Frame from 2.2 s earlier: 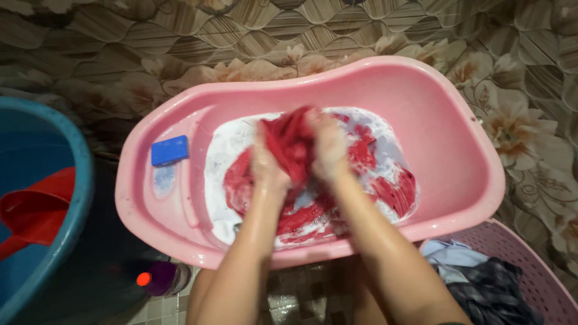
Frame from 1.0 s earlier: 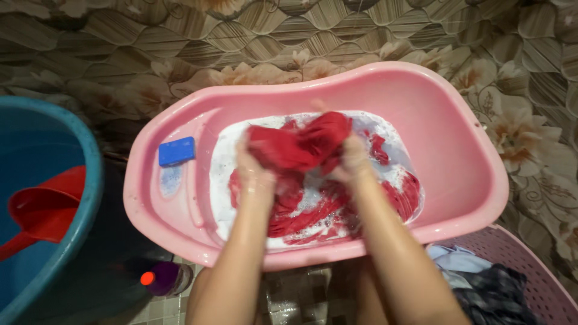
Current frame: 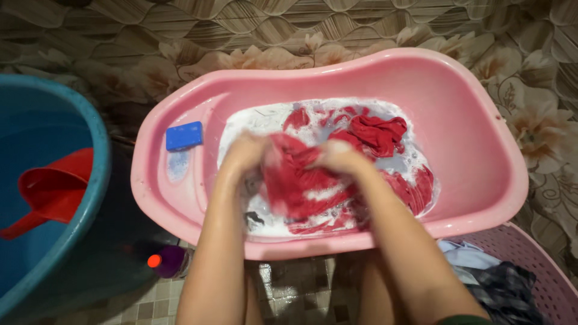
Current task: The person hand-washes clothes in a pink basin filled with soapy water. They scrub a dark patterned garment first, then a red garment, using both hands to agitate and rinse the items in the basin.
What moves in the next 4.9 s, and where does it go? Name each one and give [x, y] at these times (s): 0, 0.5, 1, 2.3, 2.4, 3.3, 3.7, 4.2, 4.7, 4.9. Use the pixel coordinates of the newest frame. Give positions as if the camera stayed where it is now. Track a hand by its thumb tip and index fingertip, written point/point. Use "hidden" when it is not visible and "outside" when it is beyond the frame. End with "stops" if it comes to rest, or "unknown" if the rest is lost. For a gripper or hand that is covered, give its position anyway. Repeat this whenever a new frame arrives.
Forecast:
red garment: [303, 173] [327, 174] [351, 145] [345, 158] [349, 160] [346, 162] [309, 157] [360, 163] [362, 161] [368, 159]
blue soap bar: [184, 136] [184, 136] [184, 136] [184, 136] [184, 136] [240, 118] [323, 123] hidden hidden hidden
left hand: [271, 145]/[275, 154] [309, 129]/[319, 128] [322, 146]/[313, 127] [288, 130]/[295, 120] [301, 143]/[297, 119] [280, 175]/[276, 177] [268, 142]/[284, 130] [291, 125]/[328, 134] [302, 136]/[318, 129] [302, 136]/[319, 128]
right hand: [307, 171]/[317, 161] [322, 114]/[340, 121] [403, 74]/[406, 82] [296, 129]/[303, 119] [303, 124]/[308, 115] [244, 141]/[240, 111] [316, 121]/[307, 130] [304, 148]/[302, 133] [295, 141]/[293, 132] [305, 114]/[309, 112]

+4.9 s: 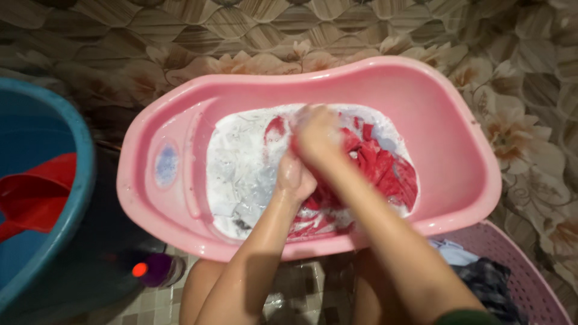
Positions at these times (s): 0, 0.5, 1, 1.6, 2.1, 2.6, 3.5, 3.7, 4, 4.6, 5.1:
red garment: [361, 164] [348, 172] [348, 168] [340, 156] [351, 170] [363, 174] [354, 168] [364, 173] [368, 174] [327, 179] [328, 182]
blue soap bar: hidden [255, 145] [189, 127] [187, 156] stops
left hand: [297, 142]/[313, 134] [263, 136]/[274, 130] [271, 156]/[282, 154] [299, 138]/[312, 140] [296, 141]/[328, 148] [313, 135]/[323, 126] [300, 136]/[309, 130] [307, 140]/[305, 127] [312, 144]/[314, 139] [319, 190]/[307, 184] [318, 141]/[326, 137]
right hand: [300, 121]/[303, 119] [261, 142]/[267, 136] [218, 117]/[207, 111] [384, 114]/[362, 108] [296, 141]/[307, 133] [315, 127]/[316, 135] [298, 141]/[316, 122] [309, 134]/[336, 116] [346, 118]/[337, 135] [341, 190]/[339, 164] [330, 124]/[326, 138]

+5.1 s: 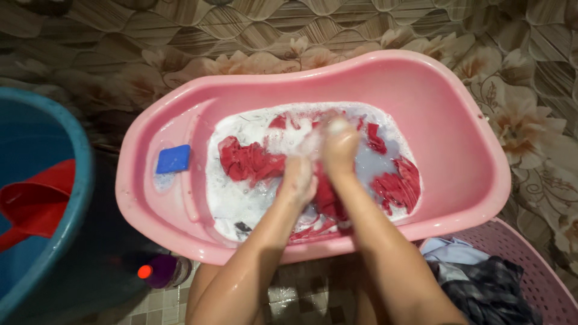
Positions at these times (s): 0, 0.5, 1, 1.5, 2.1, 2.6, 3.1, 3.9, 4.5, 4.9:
red garment: [321, 181] [338, 167] [312, 195] [299, 179] [304, 174] [336, 147] [301, 186] [314, 172] [297, 163] [314, 168]
left hand: [309, 138]/[318, 133] [300, 146]/[314, 142] [312, 164]/[301, 152] [282, 137]/[297, 130] [277, 124]/[262, 125] [293, 201]/[291, 184] [281, 173]/[267, 177] [324, 126]/[323, 117] [257, 122]/[264, 114] [305, 151]/[314, 148]
right hand: [320, 121]/[317, 135] [308, 127]/[307, 140] [318, 154]/[318, 153] [282, 148]/[292, 130] [359, 108]/[364, 109] [397, 110]/[398, 97] [284, 174]/[296, 163] [313, 136]/[303, 132] [309, 151]/[304, 146] [297, 131]/[291, 136]

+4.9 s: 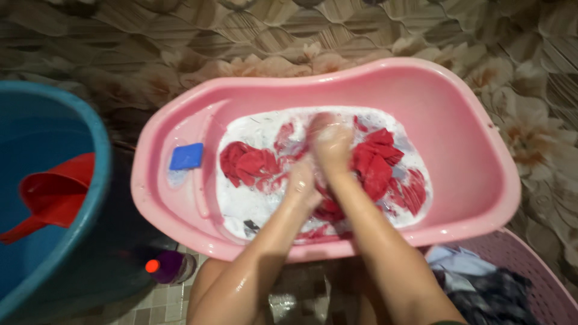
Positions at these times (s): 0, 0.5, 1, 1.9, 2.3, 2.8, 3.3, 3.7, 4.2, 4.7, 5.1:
red garment: [323, 172] [338, 177] [314, 168] [318, 174] [305, 163] [317, 165] [314, 178] [301, 172] [317, 171] [330, 153] [321, 167]
left hand: [314, 154]/[323, 152] [309, 140]/[320, 143] [284, 129]/[297, 127] [313, 159]/[308, 151] [281, 135]/[289, 138] [318, 145]/[329, 150] [298, 139]/[307, 151] [260, 125]/[268, 119] [301, 147]/[299, 141] [306, 145]/[304, 130] [285, 170]/[274, 157]
right hand: [308, 134]/[302, 139] [313, 133]/[311, 138] [329, 126]/[336, 129] [332, 138]/[327, 121] [312, 138]/[310, 135] [315, 132]/[325, 136] [308, 131]/[311, 147] [320, 167]/[331, 142] [308, 139]/[319, 153] [355, 138]/[372, 138] [357, 178]/[361, 148]

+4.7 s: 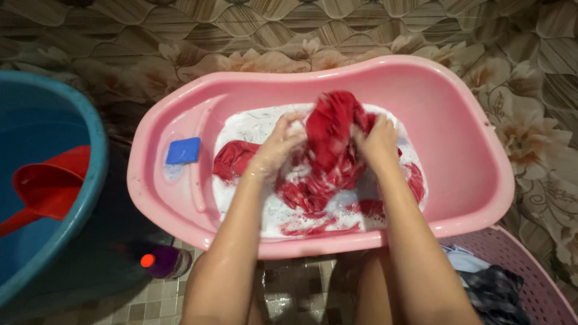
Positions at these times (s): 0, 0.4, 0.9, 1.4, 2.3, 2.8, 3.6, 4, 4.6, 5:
red garment: [327, 149] [318, 163] [340, 142] [314, 156] [317, 138] [399, 86] [385, 163] [304, 143] [304, 147] [297, 146]
left hand: [304, 141]/[300, 126] [282, 166]/[271, 154] [266, 163]/[256, 154] [325, 98]/[313, 98] [332, 178]/[301, 125] [269, 97]/[277, 88] [430, 127]/[441, 124] [255, 108]/[273, 103] [277, 129]/[293, 119] [265, 119]/[275, 111]
right hand: [352, 134]/[368, 134] [353, 173]/[357, 144] [400, 97]/[403, 91] [315, 134]/[322, 113] [313, 79]/[311, 78] unknown

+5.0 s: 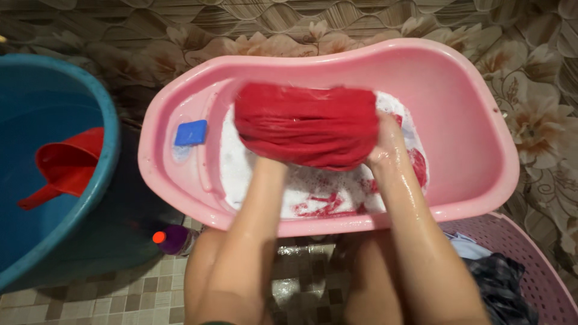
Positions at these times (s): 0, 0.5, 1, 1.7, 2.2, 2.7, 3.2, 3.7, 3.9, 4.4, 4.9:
red garment: [307, 125] [319, 112] [300, 135] [342, 130] [360, 152] [373, 144] [391, 157] [372, 137] [342, 102] [318, 135] [331, 138]
left hand: [275, 96]/[286, 89] [305, 80]/[311, 68] [272, 98]/[276, 87] [299, 111]/[314, 111] [348, 153]/[367, 161] [351, 166]/[354, 158] [381, 161]/[411, 163] [366, 171]/[389, 163] [340, 97]/[332, 79] [322, 99]/[325, 101] [352, 96]/[355, 97]
right hand: [366, 107]/[349, 100] [364, 110]/[344, 102] [357, 118]/[331, 119] [391, 105]/[375, 99] [391, 111]/[370, 102] [399, 119]/[381, 110] [385, 120]/[371, 107] [360, 121]/[349, 108] [374, 111]/[369, 96] [322, 148]/[322, 131] [286, 190]/[280, 178]

